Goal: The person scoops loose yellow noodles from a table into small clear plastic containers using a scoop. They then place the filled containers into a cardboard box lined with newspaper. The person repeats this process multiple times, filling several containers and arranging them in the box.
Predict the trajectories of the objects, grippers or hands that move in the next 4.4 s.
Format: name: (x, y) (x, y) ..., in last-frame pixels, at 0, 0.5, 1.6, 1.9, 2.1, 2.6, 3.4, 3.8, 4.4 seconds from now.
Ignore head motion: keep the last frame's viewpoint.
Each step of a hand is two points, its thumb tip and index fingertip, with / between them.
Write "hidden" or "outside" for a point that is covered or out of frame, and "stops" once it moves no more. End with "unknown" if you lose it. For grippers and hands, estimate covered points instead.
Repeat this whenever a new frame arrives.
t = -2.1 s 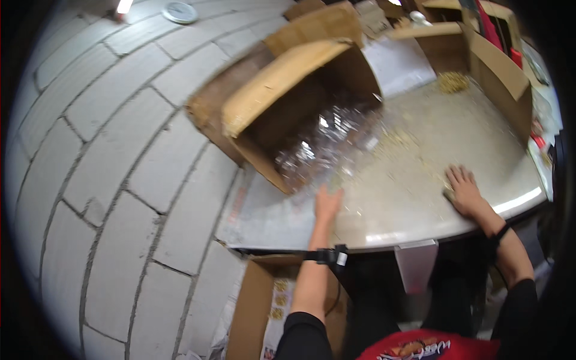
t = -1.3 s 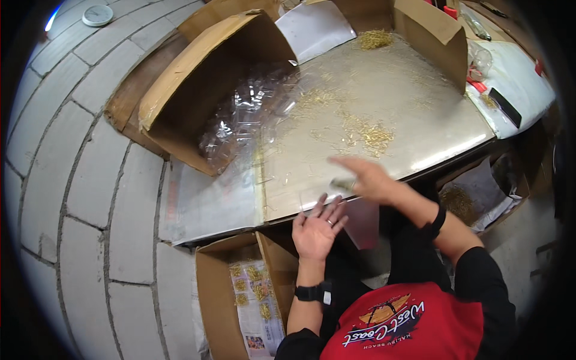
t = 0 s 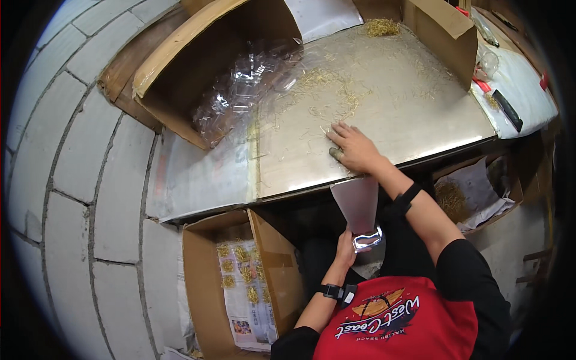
small clear plastic container: (366, 240) (366, 242) (348, 250) (349, 244) (347, 250) (355, 248) (369, 239) (355, 253) (361, 248)
left hand: (348, 222)/(363, 224) (348, 227)/(364, 228) (334, 238)/(348, 231) (334, 239)/(344, 233) (335, 242)/(343, 239) (350, 242)/(353, 239) (352, 225)/(367, 225) (351, 244)/(357, 241) (354, 236)/(359, 232)
right hand: (334, 149)/(331, 133) (381, 210)/(370, 196) (352, 248)/(344, 236) (353, 230)/(345, 216) (322, 150)/(317, 134) (353, 160)/(342, 148) (387, 225)/(378, 212) (382, 237)/(377, 230) (368, 230)/(366, 228)

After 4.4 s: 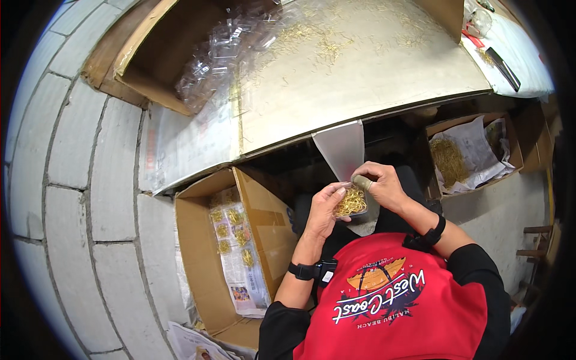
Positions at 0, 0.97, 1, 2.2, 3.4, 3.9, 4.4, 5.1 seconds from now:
small clear plastic container: (351, 202) (339, 199) (340, 198) (244, 194) (226, 261) stops
small clear plastic container: hidden hidden hidden hidden hidden (233, 107) (250, 109) (329, 210)
left hand: (342, 189)/(348, 185) (329, 183)/(340, 180) (329, 183)/(340, 180) (216, 195)/(232, 187) (222, 271)/(223, 271) (244, 113)/(234, 112) (228, 102)/(239, 93) (314, 199)/(323, 199)
right hand: (356, 181)/(354, 179) (351, 197)/(340, 184) (351, 195)/(341, 181) (355, 164)/(344, 152) (353, 115)/(342, 103) (316, 50)/(327, 35) (320, 69)/(322, 53) (341, 87)/(339, 65)

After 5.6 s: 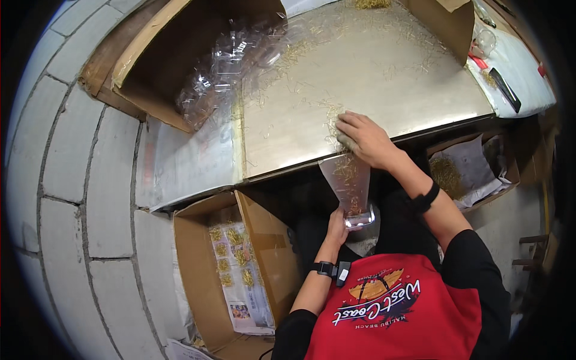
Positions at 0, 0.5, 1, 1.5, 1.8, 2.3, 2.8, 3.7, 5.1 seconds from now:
small clear plastic container: (359, 217) (356, 220) (342, 230) (339, 221) (337, 222) (342, 223) (347, 219) (341, 229) (362, 235)
left hand: (342, 203)/(356, 203) (338, 204)/(353, 204) (332, 215)/(342, 214) (329, 204)/(339, 197) (325, 207)/(334, 199) (325, 212)/(337, 207) (334, 208)/(344, 204) (329, 213)/(340, 211) (354, 223)/(358, 219)
right hand: (345, 138)/(341, 123) (384, 200)/(367, 190) (353, 226)/(343, 205) (346, 215)/(331, 200) (340, 222)/(327, 206) (347, 199)/(343, 201) (346, 203)/(347, 199) (350, 218)/(342, 210) (352, 211)/(352, 212)

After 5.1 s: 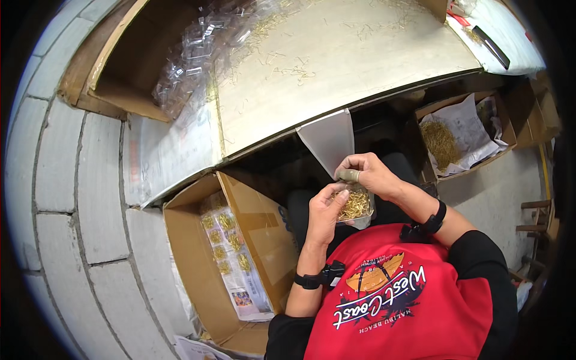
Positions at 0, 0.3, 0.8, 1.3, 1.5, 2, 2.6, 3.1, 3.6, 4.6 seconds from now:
small clear plastic container: (355, 203) (349, 202) (344, 200) (330, 198) (331, 196) (331, 199) (334, 194) (317, 194) (293, 195) (209, 291)
left hand: (344, 191)/(348, 187) (340, 187)/(342, 186) (324, 183)/(337, 182) (319, 184)/(328, 179) (318, 184)/(328, 180) (323, 188)/(324, 177) (323, 184)/(328, 177) (301, 181)/(318, 175) (270, 178)/(291, 175) (238, 291)/(237, 288)
right hand: (341, 178)/(341, 180) (344, 185)/(342, 183) (348, 184)/(349, 182) (347, 197)/(335, 175) (345, 206)/(337, 172) (336, 216)/(324, 181) (334, 203)/(325, 173) (342, 211)/(326, 187) (327, 181)/(318, 164) (332, 160)/(327, 156)

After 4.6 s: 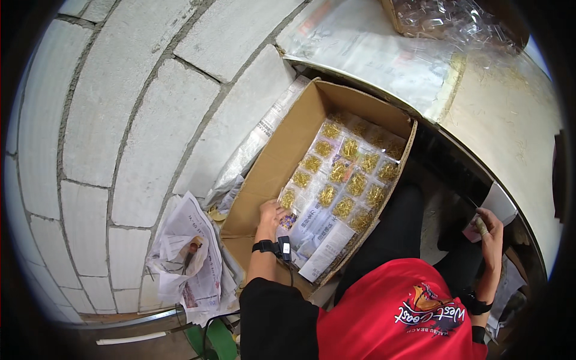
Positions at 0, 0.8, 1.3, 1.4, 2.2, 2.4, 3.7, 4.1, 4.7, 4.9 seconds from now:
small clear plastic container: (288, 197) (303, 204) stops
small clear plastic container: hidden hidden (399, 48) (404, 49) (437, 116) (437, 154) (452, 237) (447, 246) (437, 234) (444, 238)
left hand: (279, 203)/(280, 200) (272, 205)/(273, 209) (400, 55)/(388, 48) (403, 55)/(392, 49) (437, 105)/(432, 100) (434, 151)/(430, 142) (453, 213)/(458, 222) (445, 222)/(448, 230) (442, 224)/(442, 224) (449, 220)/(450, 223)
right hand: (478, 219)/(475, 212) (509, 194)/(511, 181) (514, 91)/(519, 94) (508, 82)/(516, 85) (498, 101)/(502, 88) (505, 143)/(509, 125) (482, 246)/(487, 231) (459, 249)/(460, 236) (531, 161)/(534, 151) (518, 182)/(521, 167)

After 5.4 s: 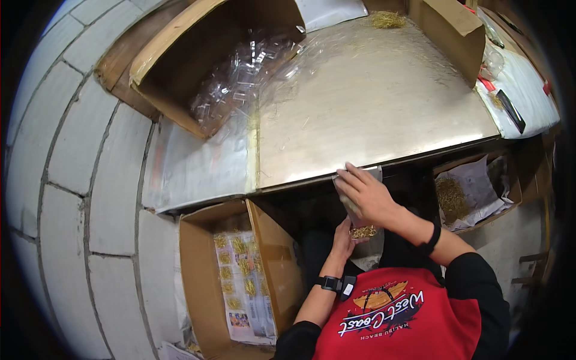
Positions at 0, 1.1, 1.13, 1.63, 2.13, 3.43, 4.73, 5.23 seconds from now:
small clear plastic container: (363, 231) (361, 236) (360, 235) (361, 234) (362, 232) (239, 300) hidden hidden
left hand: (350, 215)/(359, 213) (346, 222)/(358, 220) (345, 222)/(357, 220) (343, 221)/(354, 217) (342, 222)/(358, 215) (224, 299)/(231, 295) (223, 217)/(227, 217) (238, 122)/(220, 122)
right hand: (346, 199)/(340, 181) (372, 240)/(366, 218) (374, 239)/(368, 217) (370, 247)/(366, 221) (363, 236)/(362, 208) (360, 224)/(344, 214) (438, 68)/(440, 59) (352, 107)/(350, 87)

